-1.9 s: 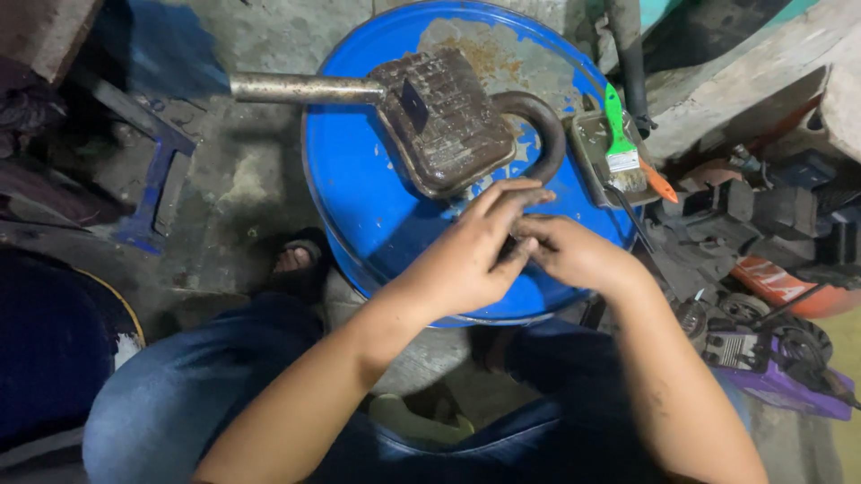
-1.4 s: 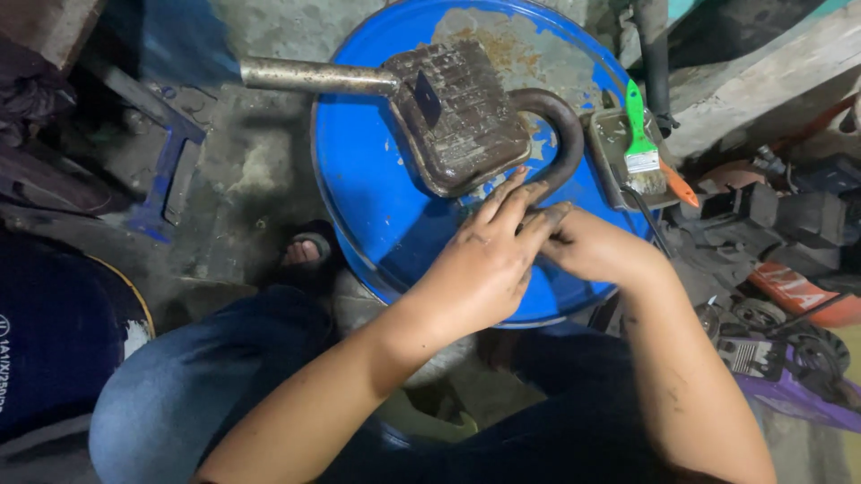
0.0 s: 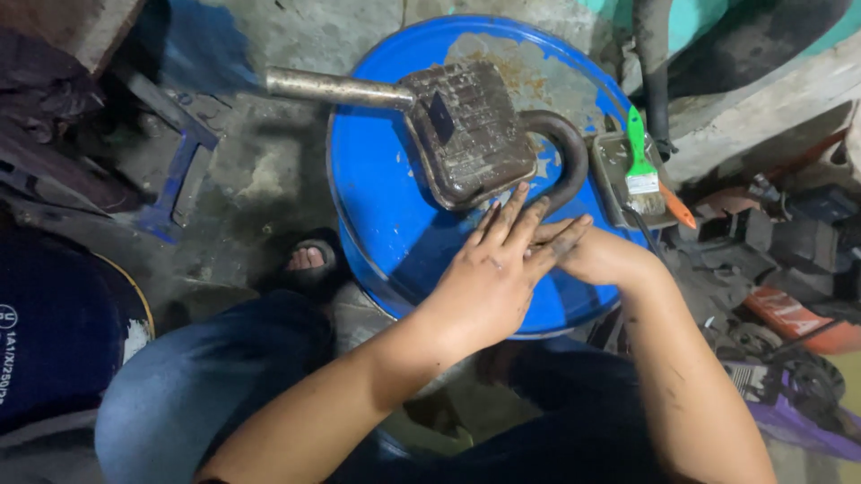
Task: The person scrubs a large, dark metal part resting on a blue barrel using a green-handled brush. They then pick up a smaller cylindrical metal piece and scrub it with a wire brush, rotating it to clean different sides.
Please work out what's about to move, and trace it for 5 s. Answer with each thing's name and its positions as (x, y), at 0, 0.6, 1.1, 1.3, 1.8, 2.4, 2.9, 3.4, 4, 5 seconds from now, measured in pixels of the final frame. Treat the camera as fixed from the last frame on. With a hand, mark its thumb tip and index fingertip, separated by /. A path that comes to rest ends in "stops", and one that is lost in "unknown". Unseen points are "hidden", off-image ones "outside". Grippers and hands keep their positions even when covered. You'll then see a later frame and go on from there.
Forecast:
rusty metal muffler with curved pipe: (474, 134) (481, 132) (491, 136) (497, 131) (493, 127) (491, 131) (486, 142) (490, 144) (497, 143) (486, 144)
wooden-handled wire brush: hidden hidden hidden hidden hidden hidden (542, 297) (553, 284) (541, 276) (525, 316)
left hand: (529, 276)/(568, 234) (519, 282)/(565, 203) (495, 277)/(541, 189) (486, 278)/(524, 179) (486, 275)/(523, 172) (490, 273)/(540, 186) (532, 259)/(551, 235) (550, 257)/(565, 227) (547, 258)/(554, 206) (528, 225)/(540, 195)
right hand: (530, 253)/(511, 254) (515, 254)/(492, 238) (493, 237)/(483, 237) (488, 227)/(473, 215) (497, 224)/(460, 221) (508, 247)/(504, 247) (516, 312)/(513, 286) (524, 301)/(512, 283) (514, 290)/(500, 280) (508, 318)/(519, 289)

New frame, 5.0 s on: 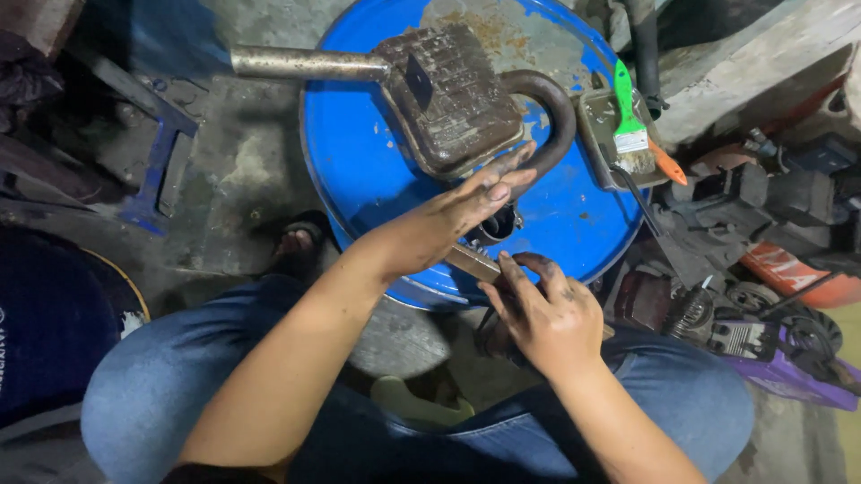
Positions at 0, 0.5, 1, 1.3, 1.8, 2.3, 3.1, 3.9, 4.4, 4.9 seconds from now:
rusty metal muffler with curved pipe: (453, 102) (458, 99) (462, 103) (459, 102) (460, 101) (468, 103) (470, 104) (468, 104) (475, 104) (483, 106)
wooden-handled wire brush: (509, 282) (510, 279) (518, 288) (513, 273) (517, 262) (499, 266) (496, 270) (494, 267) (549, 220) (536, 224)
left hand: (500, 184)/(516, 155) (512, 198)/(529, 168) (485, 251)/(501, 161) (469, 211)/(491, 140) (470, 213)/(474, 142) (459, 247)/(455, 203) (458, 253)/(455, 208) (454, 245)/(453, 204) (449, 241)/(449, 205) (439, 241)/(440, 198)
right hand: (492, 286)/(501, 255) (496, 282)/(506, 255) (490, 285)/(498, 259) (490, 275)/(502, 239) (512, 276)/(517, 237) (494, 262)/(485, 236) (485, 266)/(479, 237) (484, 259)/(477, 231) (546, 249)/(545, 204) (537, 249)/(535, 211)

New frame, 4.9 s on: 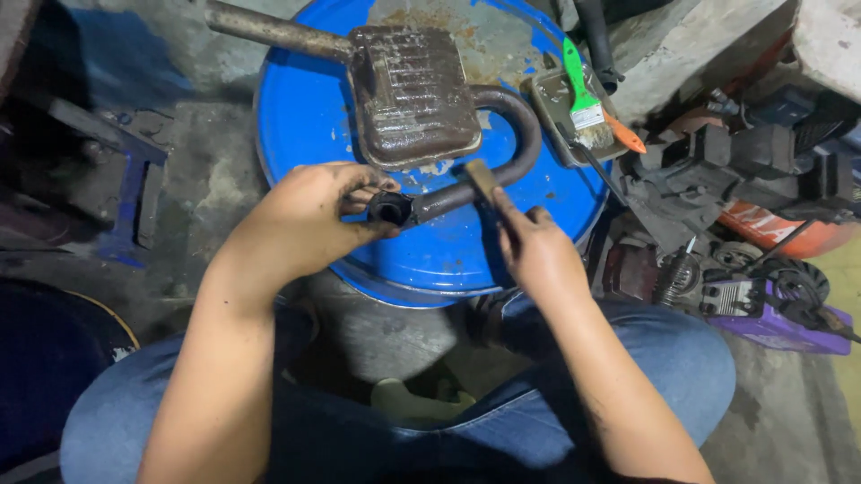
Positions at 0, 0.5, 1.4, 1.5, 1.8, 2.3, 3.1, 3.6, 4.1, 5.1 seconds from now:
rusty metal muffler with curved pipe: (416, 98) (416, 97) (418, 97) (418, 97) (417, 96) (416, 98) (385, 110) (396, 109) stops
wooden-handled wire brush: (499, 208) (499, 226) (493, 228) (507, 218) (487, 230) (450, 258) (552, 267) (527, 242) (524, 238) (536, 228)
left hand: (391, 236)/(390, 195) (379, 229)/(380, 190) (342, 210)/(334, 145) (339, 214)/(330, 143) (341, 219)/(336, 182) (370, 239)/(381, 195) (392, 195)/(401, 170) (295, 162)/(263, 135) (300, 169)/(274, 149) (307, 162)/(292, 139)
right hand: (503, 233)/(497, 196) (506, 249)/(489, 216) (504, 251)/(481, 220) (518, 239)/(501, 205) (492, 250)/(479, 219) (453, 273)/(444, 232) (542, 299)/(558, 262) (529, 262)/(538, 233) (523, 255)/(537, 237) (530, 246)/(545, 229)

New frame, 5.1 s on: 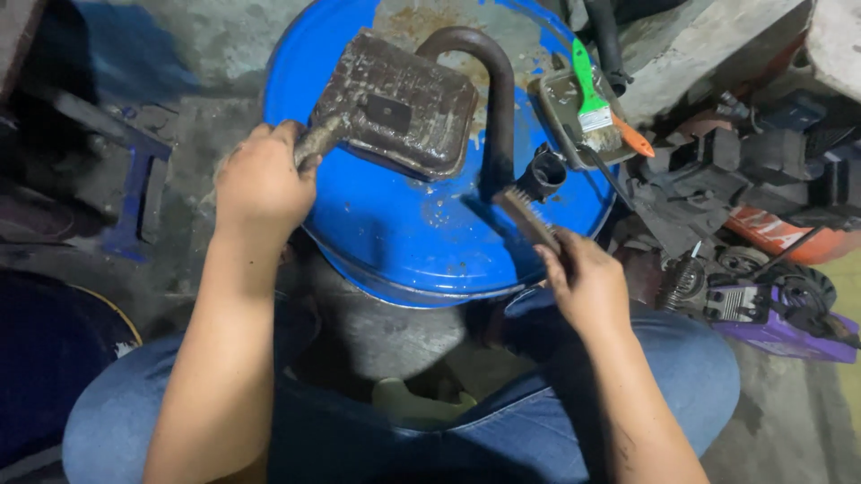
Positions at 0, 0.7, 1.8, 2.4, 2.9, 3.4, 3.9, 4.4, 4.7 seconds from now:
wooden-handled wire brush: (542, 233) (541, 237) (538, 230) (543, 225) (555, 219) (545, 223) (540, 223) (546, 220) (548, 218)
left hand: (312, 162)/(298, 139) (391, 200)/(377, 141) (398, 205)/(392, 142) (397, 203)/(391, 142) (393, 200)/(388, 140) (368, 180)/(365, 159) (355, 178)/(358, 153) (356, 179)/(353, 160) (347, 177)/(356, 162)
right hand: (536, 250)/(552, 234) (536, 251)/(552, 237) (534, 244)/(547, 228) (538, 240)/(553, 225) (546, 236)/(561, 220) (537, 238)/(551, 221) (537, 241)/(547, 217) (542, 234)/(555, 214) (542, 231)/(558, 214)

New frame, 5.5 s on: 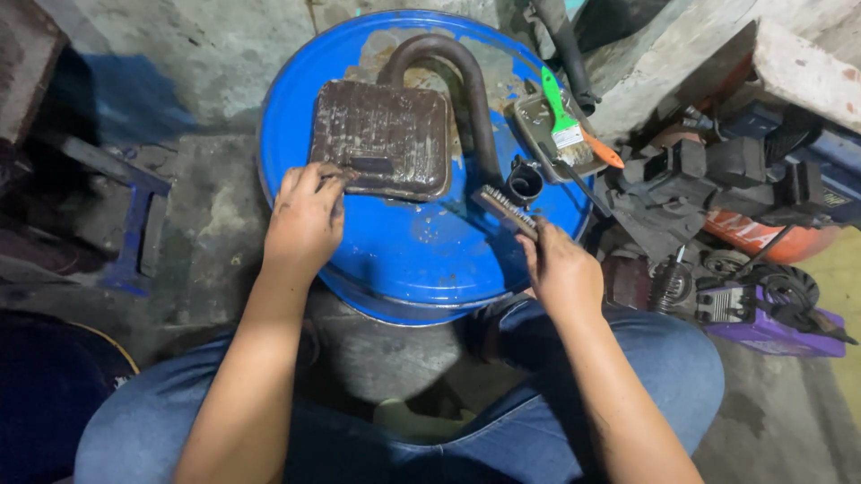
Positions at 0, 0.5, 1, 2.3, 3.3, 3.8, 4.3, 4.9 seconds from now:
rusty metal muffler with curved pipe: (383, 138) (383, 140) (396, 140) (426, 120) (437, 123) (449, 124) (457, 129) (454, 129)
wooden-handled wire brush: (522, 225) (564, 241) (545, 196) (581, 212) stops
green-handled paintbrush: (561, 118) (561, 118) (561, 118) (580, 129) (500, 188) (503, 186) (515, 186) (512, 191)
left hand: (341, 201)/(346, 187) (337, 197)/(310, 164) (333, 171)/(321, 132) (415, 197)/(405, 157) (464, 267)/(461, 218) (467, 263)/(460, 219) (462, 265)/(459, 216) (464, 269)/(459, 224)
right hand: (520, 239)/(537, 225) (569, 258)/(590, 241) (536, 217)/(536, 185) (577, 124)/(583, 126) (482, 193)/(488, 194) (486, 190)/(490, 188) (502, 182)/(502, 186) (490, 191)/(496, 200)

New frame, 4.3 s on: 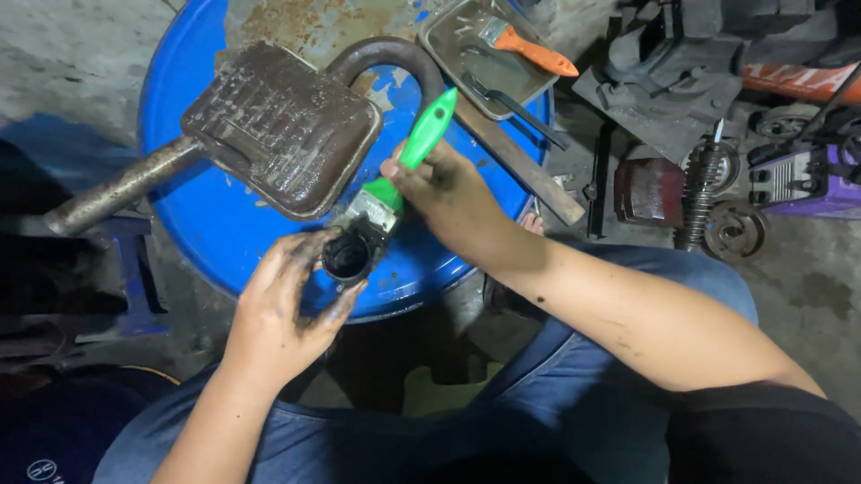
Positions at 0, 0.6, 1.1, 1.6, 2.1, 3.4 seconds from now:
green-handled paintbrush: (400, 172) (398, 178) (396, 169) (398, 192) (404, 184) (391, 208)
left hand: (359, 289)/(336, 235) (366, 290)/(343, 242) (362, 297)/(338, 252) (359, 295)/(336, 249) (355, 298)/(333, 251) (338, 306)/(319, 259)
right hand: (387, 169)/(395, 170) (377, 183)/(391, 190) (383, 171)/(389, 149) (385, 182)/(387, 182) (410, 192)/(404, 160) (392, 223)/(391, 207)

